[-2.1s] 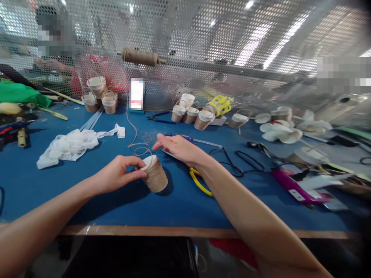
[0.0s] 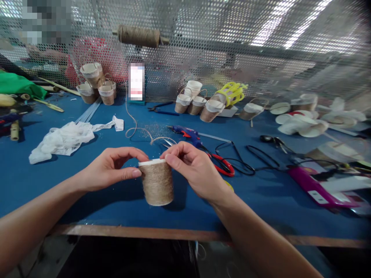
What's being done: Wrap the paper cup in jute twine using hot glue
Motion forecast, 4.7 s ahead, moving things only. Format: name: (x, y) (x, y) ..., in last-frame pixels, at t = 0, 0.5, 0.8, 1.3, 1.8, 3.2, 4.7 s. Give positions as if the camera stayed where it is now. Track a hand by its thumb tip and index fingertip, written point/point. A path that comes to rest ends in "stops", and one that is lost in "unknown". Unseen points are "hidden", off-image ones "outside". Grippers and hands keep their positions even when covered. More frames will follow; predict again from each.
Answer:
twine-wrapped paper cup: (157, 182) (158, 176) (158, 175) (156, 177) (157, 177) (154, 180) (149, 163)
blue hot glue gun: (189, 134) (189, 134) (189, 134) (189, 134) (189, 134) (189, 134) (200, 128)
jute twine strand: (151, 139) (150, 140) (150, 141) (149, 141) (149, 142) (148, 143) (132, 135)
left hand: (142, 170)/(146, 165) (133, 147)/(132, 150) (135, 150)/(130, 152) (132, 144)/(132, 151) (136, 153)/(134, 155) (155, 170)/(151, 174) (141, 160)/(136, 165)
right hand: (165, 155)/(172, 160) (164, 157)/(169, 163) (164, 158)/(169, 163) (162, 158)/(166, 164) (162, 158)/(167, 164) (157, 161)/(164, 167) (188, 147)/(184, 148)

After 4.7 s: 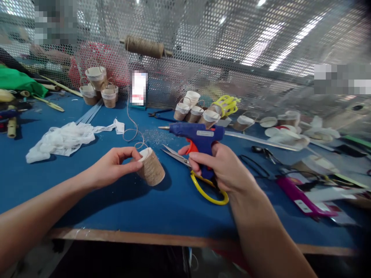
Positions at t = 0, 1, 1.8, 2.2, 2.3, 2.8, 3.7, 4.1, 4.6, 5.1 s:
blue hot glue gun: (200, 137) hidden (194, 163) (194, 163) (193, 164) (191, 166) (192, 157) (195, 161) (195, 159) (194, 158)

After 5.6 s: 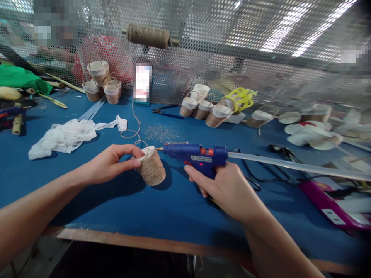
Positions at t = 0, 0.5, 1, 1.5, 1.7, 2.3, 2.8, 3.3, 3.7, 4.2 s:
twine-wrapped paper cup: (151, 166) (151, 166) (151, 165) (151, 166) (151, 166) (152, 168) (153, 175) (155, 183) (157, 189) (156, 193)
blue hot glue gun: (199, 155) (200, 156) (213, 142) (205, 131) (198, 133) (198, 141) stops
jute twine strand: (137, 137) (137, 137) (137, 137) (137, 137) (137, 137) (136, 135) (155, 139) (154, 142) (156, 144) (157, 144)
left hand: (141, 161)/(139, 165) (141, 161)/(140, 165) (142, 159)/(140, 164) (142, 161)/(139, 165) (142, 161)/(140, 165) (143, 165)/(141, 169) (143, 165)/(142, 169) (144, 172)/(143, 175) (143, 176)/(141, 179) (143, 174)/(141, 176)
right hand: (185, 166)/(198, 180) (184, 168)/(196, 183) (196, 155)/(191, 160) (196, 132)/(197, 140) (193, 135)/(193, 136) (144, 138)/(143, 151) (163, 147)/(167, 151) (166, 155)/(170, 159) (165, 157)/(171, 163) (167, 158)/(176, 163)

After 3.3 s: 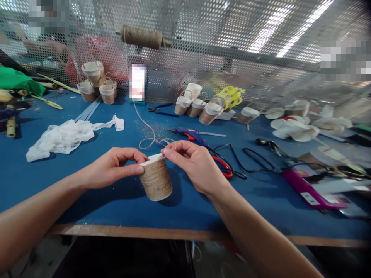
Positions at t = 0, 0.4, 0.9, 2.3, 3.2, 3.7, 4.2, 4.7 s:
twine-wrapped paper cup: (155, 178) (157, 182) (157, 185) (156, 173) (153, 175) (153, 176) (152, 177) (150, 171)
jute twine strand: (152, 140) (155, 141) (156, 141) (155, 142) (152, 143) (151, 143) (149, 143) (141, 140)
left hand: (144, 167)/(143, 170) (143, 171)/(142, 174) (144, 169)/(142, 171) (137, 146)/(135, 152) (150, 169)/(145, 171) (155, 168)/(150, 170) (154, 166)/(148, 170) (146, 162)/(141, 167)
right hand: (164, 150)/(168, 154) (164, 153)/(169, 158) (165, 154)/(173, 157) (158, 156)/(168, 159) (159, 155)/(166, 159) (158, 157)/(165, 162) (158, 156)/(161, 159) (171, 142)/(173, 157)

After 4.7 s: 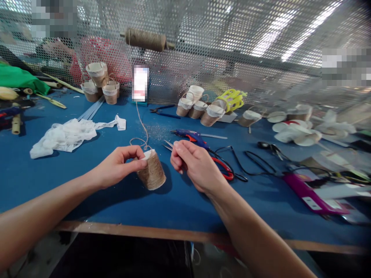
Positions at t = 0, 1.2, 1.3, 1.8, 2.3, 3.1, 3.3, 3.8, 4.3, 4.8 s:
blue hot glue gun: (193, 137) (190, 136) (192, 136) (208, 136) (202, 160) (197, 163) (196, 164) (199, 162) (200, 157) (200, 156)
right hand: (173, 142)/(175, 158) (189, 138)/(190, 136) (189, 137)/(189, 137) (191, 149)/(190, 155) (183, 170)/(194, 181) unknown

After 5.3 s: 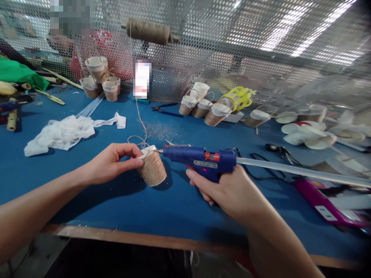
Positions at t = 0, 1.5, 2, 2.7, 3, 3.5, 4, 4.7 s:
blue hot glue gun: (205, 161) (204, 158) (205, 160) (203, 162) (200, 165) (202, 156) (201, 149) (195, 136)
right hand: (186, 171)/(197, 184) (186, 171)/(202, 186) (186, 171)/(200, 183) (185, 171)/(198, 184) (181, 177)/(191, 185) (186, 167)/(200, 183) (184, 162)/(186, 172) (184, 146)/(192, 150)

